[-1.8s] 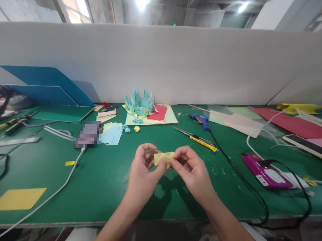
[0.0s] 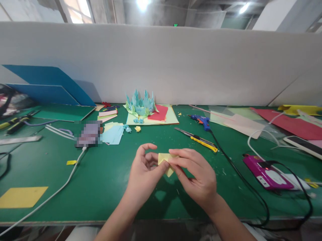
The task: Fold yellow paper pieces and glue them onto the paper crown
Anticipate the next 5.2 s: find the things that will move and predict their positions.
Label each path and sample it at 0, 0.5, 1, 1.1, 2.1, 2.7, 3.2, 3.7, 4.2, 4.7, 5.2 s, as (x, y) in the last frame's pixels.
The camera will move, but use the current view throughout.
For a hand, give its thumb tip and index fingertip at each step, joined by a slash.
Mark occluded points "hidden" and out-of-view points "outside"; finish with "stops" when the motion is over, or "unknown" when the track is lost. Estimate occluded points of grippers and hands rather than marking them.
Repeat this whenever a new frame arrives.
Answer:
yellow origami paper piece: (166, 162) (169, 158) (171, 159) (171, 159) (168, 160) (175, 153) (162, 155) (167, 153) (169, 154) (169, 156) (174, 154)
left hand: (172, 160)/(156, 150) (172, 158)/(156, 149) (171, 160)/(158, 151) (171, 160)/(157, 151) (171, 160)/(152, 155) (175, 158)/(169, 162) (168, 151)/(171, 154) (173, 155)/(175, 155) (180, 160)/(178, 153) (177, 160)/(169, 156) (181, 162)/(167, 153)
right hand: (174, 162)/(168, 164) (178, 163)/(171, 161) (175, 156)/(174, 160) (174, 157)/(174, 160) (171, 160)/(172, 162) (181, 155)/(180, 158) (170, 163)/(164, 162) (175, 157)/(173, 161) (175, 156)/(176, 163) (171, 159)/(173, 157) (175, 156)/(176, 159)

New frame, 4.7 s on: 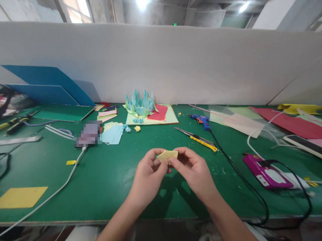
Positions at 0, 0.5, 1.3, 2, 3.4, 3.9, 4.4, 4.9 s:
yellow origami paper piece: (168, 155) (173, 154) (171, 159) (168, 160) stops
left hand: (175, 160)/(168, 155) (180, 162)/(165, 153) (174, 159)/(169, 162) (167, 159)/(168, 155) (169, 157)/(164, 154) (168, 158)/(161, 159) (171, 157)/(161, 156) (168, 159)/(165, 155)
right hand: (170, 158)/(171, 156) (173, 156)/(175, 158) (173, 157)/(173, 159) (174, 159)/(170, 160) (171, 157)/(171, 160) (169, 159)/(170, 161) (170, 160)/(172, 161) (170, 159)/(173, 163)

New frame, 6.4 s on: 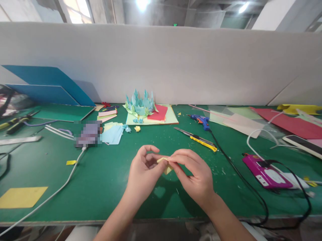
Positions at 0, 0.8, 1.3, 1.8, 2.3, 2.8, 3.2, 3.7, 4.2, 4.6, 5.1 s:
yellow origami paper piece: (167, 164) (168, 165) (167, 160) (174, 166) (175, 168) (177, 170) (177, 173) (178, 174) stops
left hand: (172, 160)/(156, 153) (171, 157)/(158, 151) (168, 159)/(165, 158) (168, 159)/(173, 160) (170, 162)/(174, 164) (172, 165)/(178, 165) (171, 166)/(173, 171) (175, 167)/(173, 173) (174, 167)/(171, 176) (172, 169)/(174, 180) (175, 167)/(174, 174)
right hand: (173, 161)/(167, 162) (176, 162)/(169, 163) (173, 160)/(174, 165) (176, 160)/(175, 160) (175, 163)/(176, 161) (178, 165)/(180, 162) (177, 168)/(173, 164) (180, 170)/(178, 169) (181, 168)/(176, 167) stops

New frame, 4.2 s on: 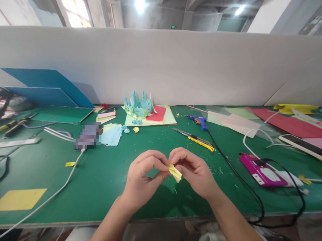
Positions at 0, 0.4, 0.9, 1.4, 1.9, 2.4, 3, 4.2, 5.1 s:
yellow origami paper piece: (175, 173) (177, 174) (176, 173) (171, 168) (168, 161) (170, 162) (170, 163) (164, 154) (169, 157)
left hand: (170, 167)/(167, 175) (168, 168)/(169, 179) (171, 166)/(170, 173) (175, 168)/(169, 166) (173, 163)/(165, 161) (172, 162)/(168, 162) (167, 162)/(168, 162) (158, 155)/(163, 155) (161, 159)/(169, 158)
right hand: (176, 167)/(172, 167) (176, 167)/(172, 167) (176, 166)/(173, 166) (172, 164)/(177, 166) (170, 160)/(172, 160) (170, 162)/(172, 160) (168, 164)/(174, 164) (172, 152)/(168, 163) (169, 155)/(170, 159)

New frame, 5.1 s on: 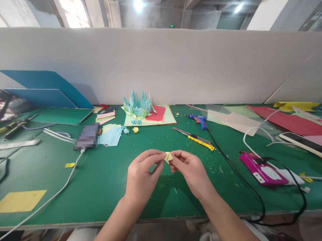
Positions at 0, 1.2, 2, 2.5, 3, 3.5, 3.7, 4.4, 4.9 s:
yellow origami paper piece: (169, 157) (165, 163) (166, 156) (166, 158) (165, 156) (164, 157) (166, 156) (168, 160) (167, 163)
left hand: (160, 159)/(168, 158) (168, 156)/(164, 164) (167, 162)/(165, 150) (165, 155)/(170, 155) (164, 157)/(170, 153) (167, 157)/(169, 154) (165, 156)/(167, 152) (169, 160)/(178, 161) (166, 160)/(170, 168)
right hand: (168, 156)/(169, 159) (173, 164)/(165, 167) (170, 156)/(169, 159) (171, 160)/(168, 167) (169, 159)/(167, 164) (171, 160)/(170, 166) (170, 159)/(169, 164) (175, 160)/(173, 169) (171, 164)/(169, 171)

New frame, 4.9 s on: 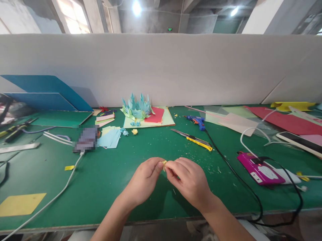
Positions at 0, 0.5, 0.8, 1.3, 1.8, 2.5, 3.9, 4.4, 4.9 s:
yellow origami paper piece: (165, 165) (163, 165) (158, 163) (148, 157) (147, 158) (153, 141) (132, 126) stops
small yellow paper flower: (134, 132) (134, 132) (134, 132) (134, 132) (134, 132) (134, 132) (134, 132) (144, 128) (164, 143)
left hand: (163, 161)/(168, 169) (162, 162)/(163, 174) (158, 158)/(160, 170) (147, 155)/(155, 159) (152, 160)/(150, 154) (158, 145)/(154, 141) (136, 126)/(130, 119) (145, 127)/(144, 124) (147, 128)/(145, 123)
right hand: (168, 165)/(166, 172) (165, 166)/(164, 174) (161, 165)/(158, 169) (151, 160)/(150, 163) (161, 140)/(157, 143) (164, 139)/(160, 141) unknown

